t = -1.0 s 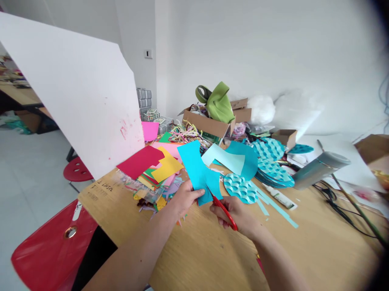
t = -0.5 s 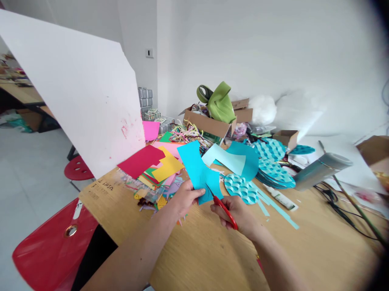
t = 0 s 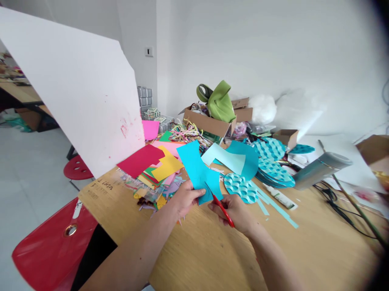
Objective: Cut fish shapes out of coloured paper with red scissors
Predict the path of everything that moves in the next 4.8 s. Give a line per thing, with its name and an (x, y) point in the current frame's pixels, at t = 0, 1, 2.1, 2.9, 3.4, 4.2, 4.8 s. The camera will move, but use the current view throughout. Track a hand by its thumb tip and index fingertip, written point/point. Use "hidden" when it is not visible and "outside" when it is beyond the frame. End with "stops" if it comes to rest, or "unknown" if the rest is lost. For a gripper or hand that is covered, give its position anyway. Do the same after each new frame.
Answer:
turquoise paper sheet with fish outline: (199, 172) (199, 175) (200, 175) (201, 176) (202, 181) (201, 180) (199, 177)
left hand: (211, 191)/(209, 187) (201, 180)/(202, 182) (203, 181)/(200, 187) (204, 183)/(200, 189) (200, 178)/(198, 177) (200, 179)/(197, 183) (199, 179)/(194, 181)
right hand: (207, 207)/(218, 217) (207, 209)/(216, 215) (208, 204)/(214, 216) (208, 202)/(214, 214) (213, 207)/(217, 216) (210, 205)/(215, 215) (210, 200)/(210, 212)

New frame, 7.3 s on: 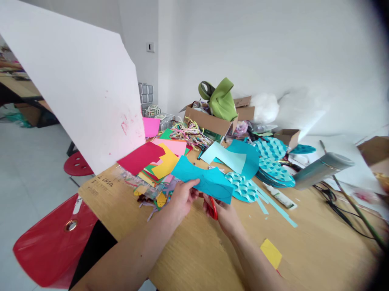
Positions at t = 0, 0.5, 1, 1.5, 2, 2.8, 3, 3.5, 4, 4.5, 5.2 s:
red scissors: (212, 208) (211, 207) (212, 208) (215, 206) (218, 206) (214, 204) (212, 204) (211, 204) (222, 204) (229, 198) (207, 204)
turquoise paper sheet with fish outline: (202, 179) (203, 180) (204, 180) (206, 180) (207, 180) (205, 180) (205, 180) (205, 181) (203, 181) (193, 170) (197, 173)
right hand: (203, 193)/(206, 206) (204, 193)/(205, 205) (205, 194)/(207, 204) (207, 192)/(204, 202) (209, 192)/(203, 198) (206, 191)/(201, 200) (206, 191)/(200, 202) (207, 191)/(204, 203) (218, 192)/(217, 198) (228, 187)/(217, 190) (202, 191)/(201, 205)

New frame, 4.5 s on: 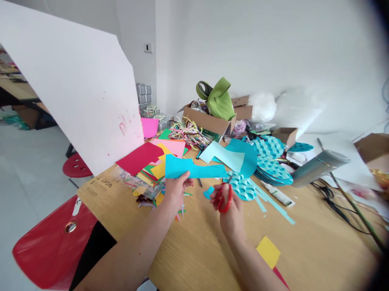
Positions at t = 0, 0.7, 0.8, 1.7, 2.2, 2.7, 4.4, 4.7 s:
red scissors: (226, 196) (205, 203) (206, 203) (203, 205) (204, 204) (204, 204) (207, 202) (206, 202)
left hand: (191, 172)/(186, 169) (197, 176)/(192, 175) (197, 176)/(192, 174) (195, 175)/(189, 171) (195, 177)/(190, 174) (195, 177)/(191, 176) (200, 181)/(198, 182) (201, 181)/(199, 182)
right hand: (225, 185)/(215, 189) (200, 190)/(199, 204) (201, 189)/(199, 203) (198, 191)/(198, 205) (200, 189)/(200, 206) (200, 190)/(199, 205) (203, 188)/(199, 201) (204, 189)/(198, 199)

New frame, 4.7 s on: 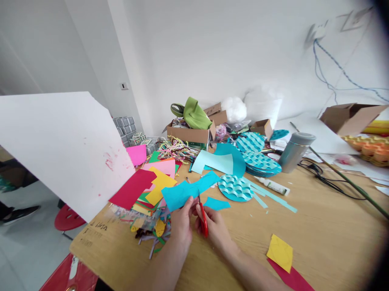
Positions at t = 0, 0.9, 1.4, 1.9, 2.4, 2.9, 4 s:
left hand: (194, 197)/(192, 198) (196, 197)/(191, 192) (196, 197)/(192, 193) (192, 196)/(190, 194) (190, 194)/(186, 191) stops
right hand: (196, 204)/(195, 217) (197, 203)/(194, 215) (197, 203)/(193, 213) (196, 203)/(193, 215) (196, 203)/(194, 216) (197, 203)/(198, 217) (198, 210)/(205, 221)

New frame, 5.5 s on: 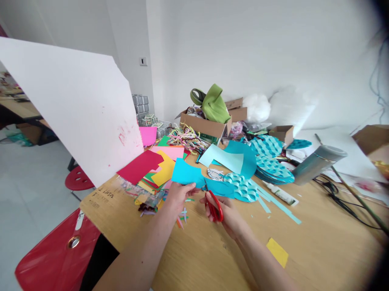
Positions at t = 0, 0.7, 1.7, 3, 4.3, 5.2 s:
red scissors: (213, 205) (212, 205) (218, 201) (221, 209) (218, 209) (216, 208)
turquoise paper sheet with fish outline: (194, 176) (193, 177) (195, 178) (194, 176) (202, 179) (203, 179)
left hand: (198, 184)/(196, 183) (201, 185)/(199, 187) (186, 175)/(184, 176) (196, 180)/(195, 182) (199, 184)/(195, 190) (199, 185)/(198, 191)
right hand: (206, 192)/(201, 203) (205, 192)/(200, 202) (215, 188)/(209, 197) (208, 206)/(219, 216) (204, 205)/(216, 217) (203, 203)/(208, 214)

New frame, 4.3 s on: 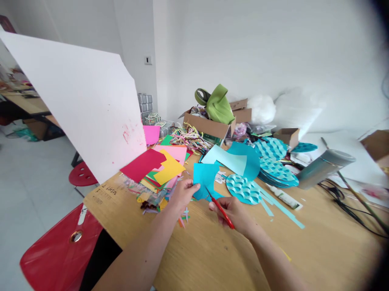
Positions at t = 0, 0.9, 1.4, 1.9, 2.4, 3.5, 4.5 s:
left hand: (203, 184)/(198, 191) (202, 186)/(201, 191) (205, 186)/(202, 191) (206, 187)/(204, 191) stops
right hand: (207, 205)/(219, 218) (206, 204)/(211, 214) (207, 198)/(207, 212) (209, 197)/(206, 209) (212, 194)/(206, 210) (209, 199)/(208, 211) (209, 199)/(208, 210)

